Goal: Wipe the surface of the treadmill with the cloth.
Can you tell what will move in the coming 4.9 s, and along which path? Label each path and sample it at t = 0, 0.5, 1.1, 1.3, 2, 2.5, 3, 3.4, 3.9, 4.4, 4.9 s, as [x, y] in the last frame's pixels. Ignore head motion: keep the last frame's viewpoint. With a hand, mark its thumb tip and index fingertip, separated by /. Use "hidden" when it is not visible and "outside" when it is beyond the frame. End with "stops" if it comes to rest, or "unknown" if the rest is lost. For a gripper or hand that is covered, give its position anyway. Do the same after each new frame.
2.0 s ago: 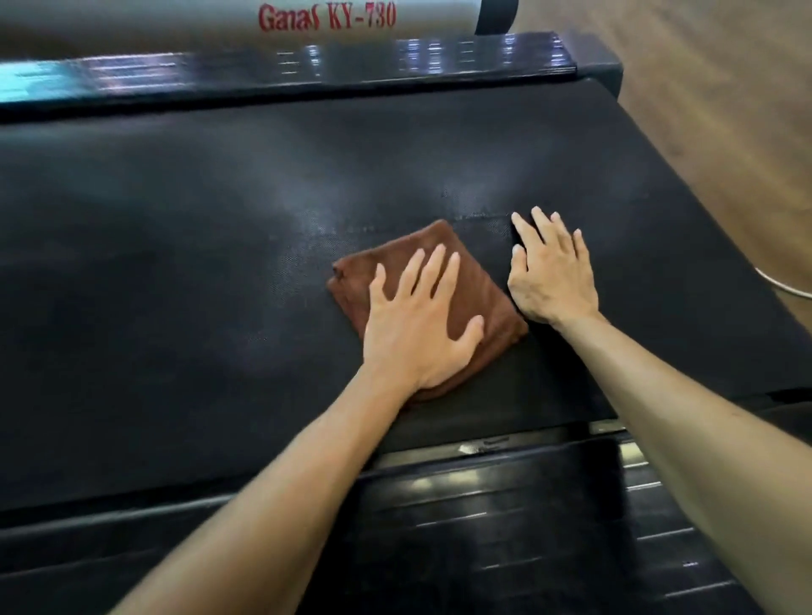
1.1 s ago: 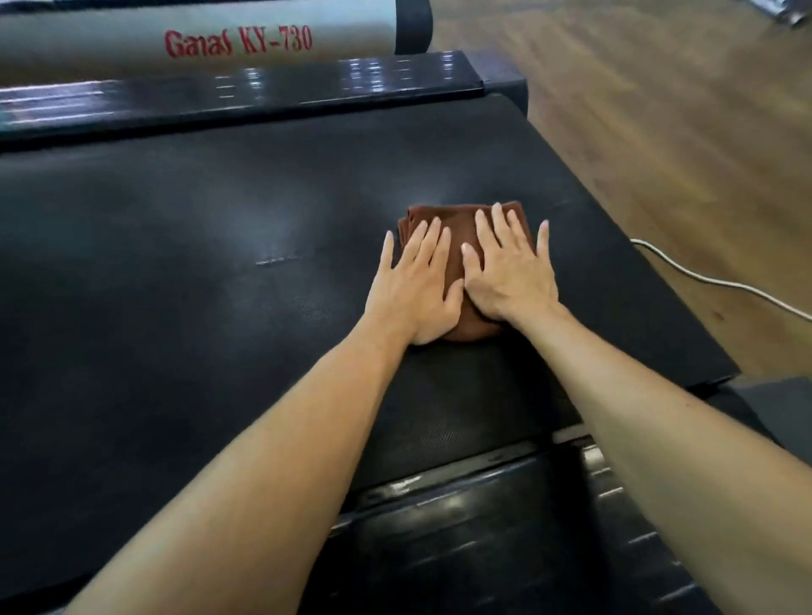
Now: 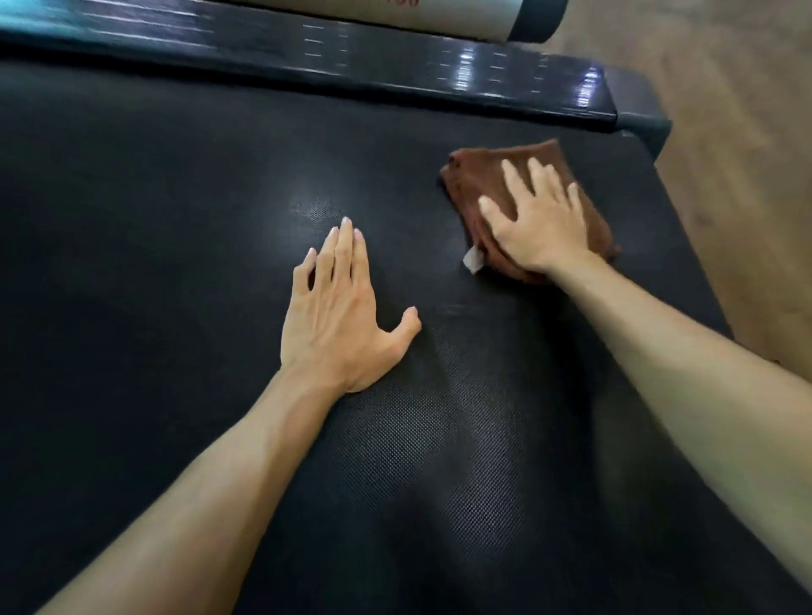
brown cleaning cloth: [525, 212] [577, 211] [644, 196] [596, 187] [562, 255] [484, 359] [289, 222] [408, 312] [452, 393] [482, 333] [584, 384]
left hand: [412, 305]/[349, 228] [416, 310]/[345, 230] [415, 309]/[348, 228] [416, 308]/[352, 225] [415, 305]/[349, 230] [499, 344]/[490, 291] [364, 232]/[325, 178] [472, 342]/[458, 266] [491, 392]/[485, 317] [487, 341]/[464, 266] [545, 395]/[539, 316]
right hand: [484, 203]/[507, 168] [525, 197]/[554, 165] [607, 168]/[647, 157] [552, 182]/[563, 149] [506, 240]/[535, 203] [601, 327]/[583, 288] [582, 322]/[597, 282] [581, 322]/[596, 280] [588, 317]/[601, 279] [508, 307]/[522, 255] [579, 339]/[607, 284]

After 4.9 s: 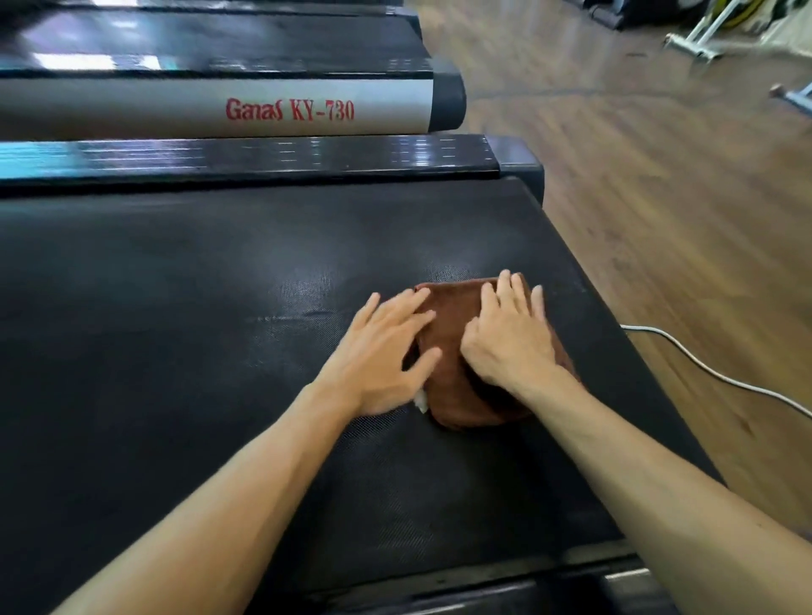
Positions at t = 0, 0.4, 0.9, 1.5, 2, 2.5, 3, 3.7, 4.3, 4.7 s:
brown cleaning cloth: [488, 351] [534, 276] [493, 236] [439, 268] [414, 361] [390, 369] [257, 405] [255, 455] [262, 418] [275, 471]
left hand: [440, 349]/[435, 300] [359, 327]/[338, 282] [359, 329]/[339, 284] [351, 326]/[329, 282] [338, 343]/[336, 302] [426, 377]/[430, 334] [297, 415]/[291, 357] [251, 488]/[245, 412] [231, 418]/[223, 361] [251, 482]/[247, 405]
right hand: [473, 315]/[489, 275] [498, 256]/[529, 233] [447, 226]/[481, 206] [404, 259]/[414, 230] [393, 333]/[399, 301] [484, 339]/[472, 313] [377, 369]/[358, 338] [310, 417]/[324, 367] [260, 385]/[280, 335] [275, 438]/[303, 373]

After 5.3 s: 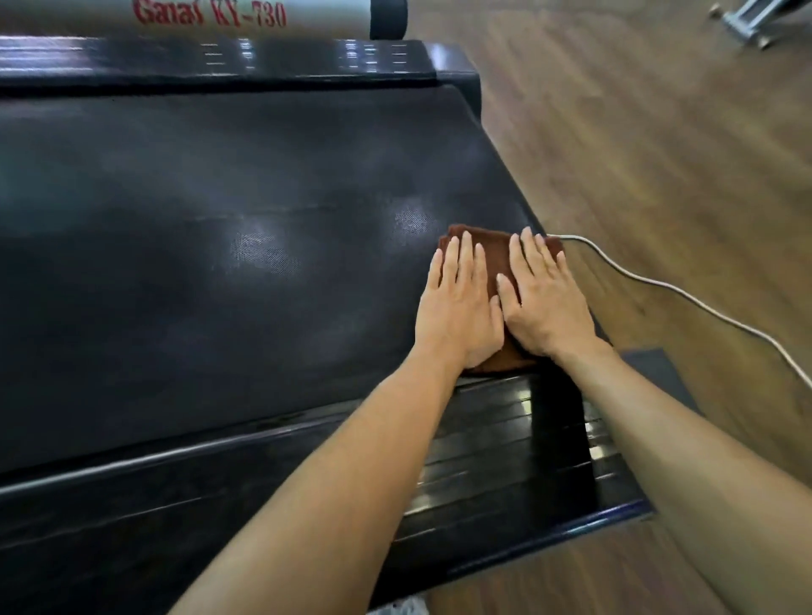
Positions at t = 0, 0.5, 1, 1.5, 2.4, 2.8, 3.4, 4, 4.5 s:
brown cleaning cloth: [500, 299] [216, 346] [34, 360] [481, 241] [156, 293] [455, 284] [133, 362] [513, 291] [525, 280]
left hand: [491, 298]/[470, 248] [181, 350]/[176, 289] outside [465, 247]/[449, 206] [129, 297]/[101, 251] [442, 284]/[430, 238] [99, 371]/[92, 309] [504, 281]/[496, 238] [513, 276]/[513, 234]
right hand: [507, 277]/[518, 238] [200, 325]/[203, 280] [25, 335]/[21, 292] [481, 228]/[479, 199] [144, 275]/[142, 237] [454, 271]/[455, 234] [120, 351]/[131, 298] [513, 275]/[522, 242] [528, 265]/[545, 240]

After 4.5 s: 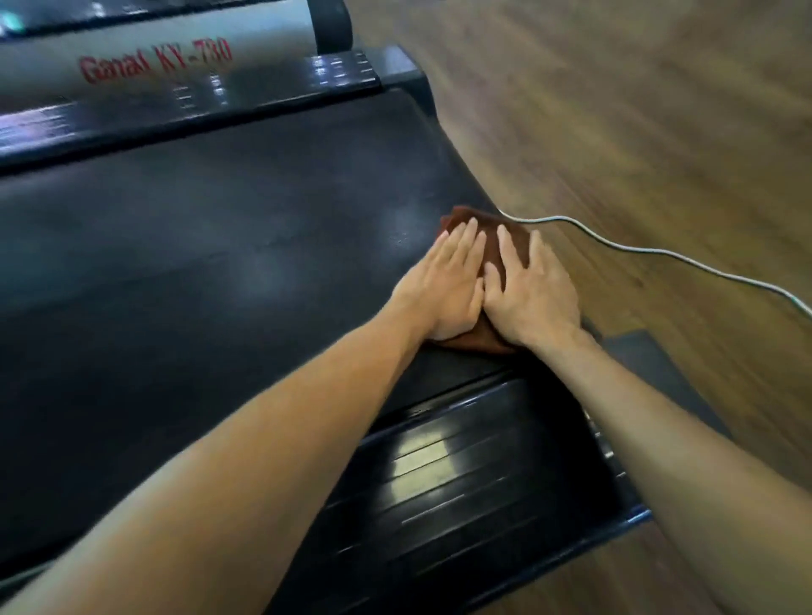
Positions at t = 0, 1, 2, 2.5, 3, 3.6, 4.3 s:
brown cleaning cloth: [491, 280] outside outside outside outside outside outside
left hand: [477, 279]/[471, 235] outside outside outside outside unknown
right hand: [490, 266]/[507, 235] outside outside outside outside outside outside

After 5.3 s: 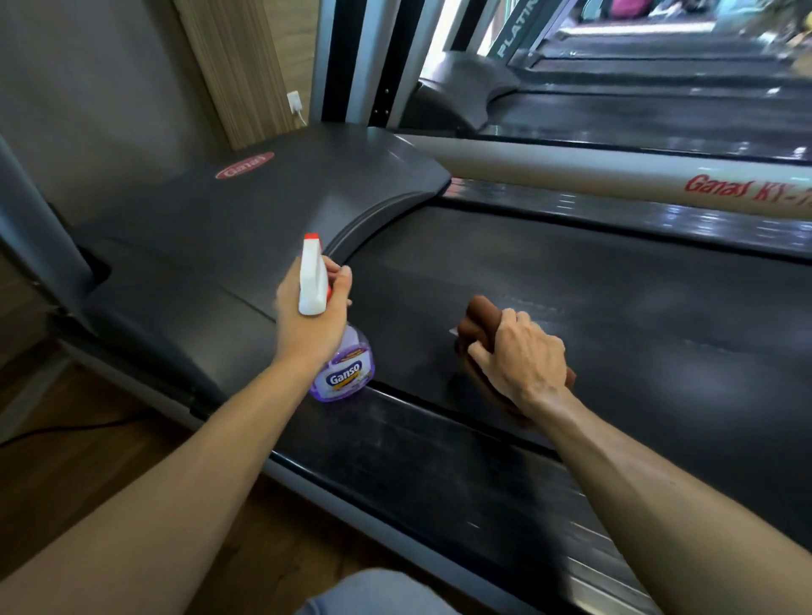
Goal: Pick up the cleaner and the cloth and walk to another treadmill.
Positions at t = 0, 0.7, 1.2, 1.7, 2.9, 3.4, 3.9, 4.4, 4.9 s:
purple Ganso spray bottle: [331, 330] [766, 196] hidden hidden hidden hidden hidden hidden hidden

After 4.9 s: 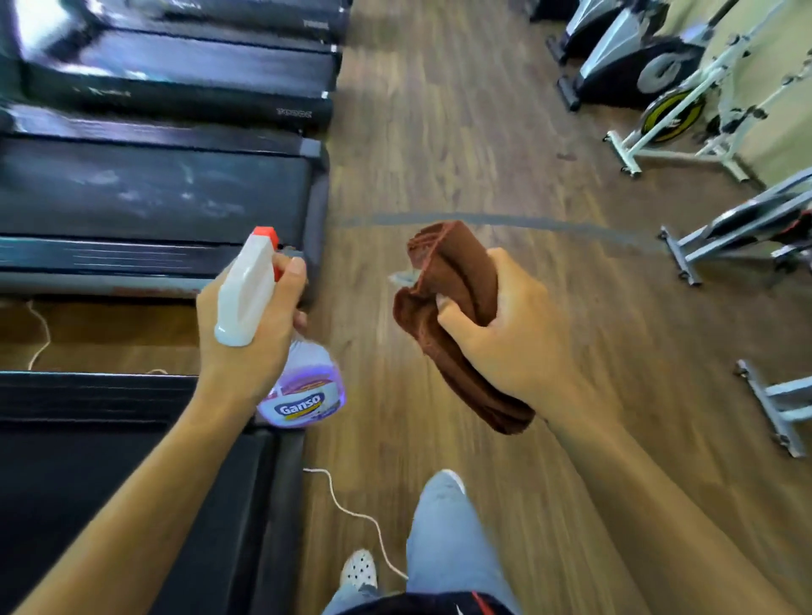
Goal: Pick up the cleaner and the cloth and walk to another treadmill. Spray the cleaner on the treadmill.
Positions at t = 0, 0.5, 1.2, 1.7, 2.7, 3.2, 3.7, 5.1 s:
brown cleaning cloth: [458, 325] [368, 150] [212, 73] [146, 18] outside [17, 6] outside [180, 184]
purple Ganso spray bottle: [287, 342] [274, 195] [127, 118] [74, 44] outside outside outside [152, 195]
left hand: [294, 263]/[295, 285] [254, 150]/[263, 160] [97, 85]/[106, 91] [44, 8]/[51, 23] outside outside outside [165, 172]/[166, 179]
right hand: [440, 297]/[464, 286] [349, 133]/[351, 129] [191, 60]/[199, 61] [125, 4]/[136, 9] outside outside outside/[4, 18] [179, 173]/[190, 180]

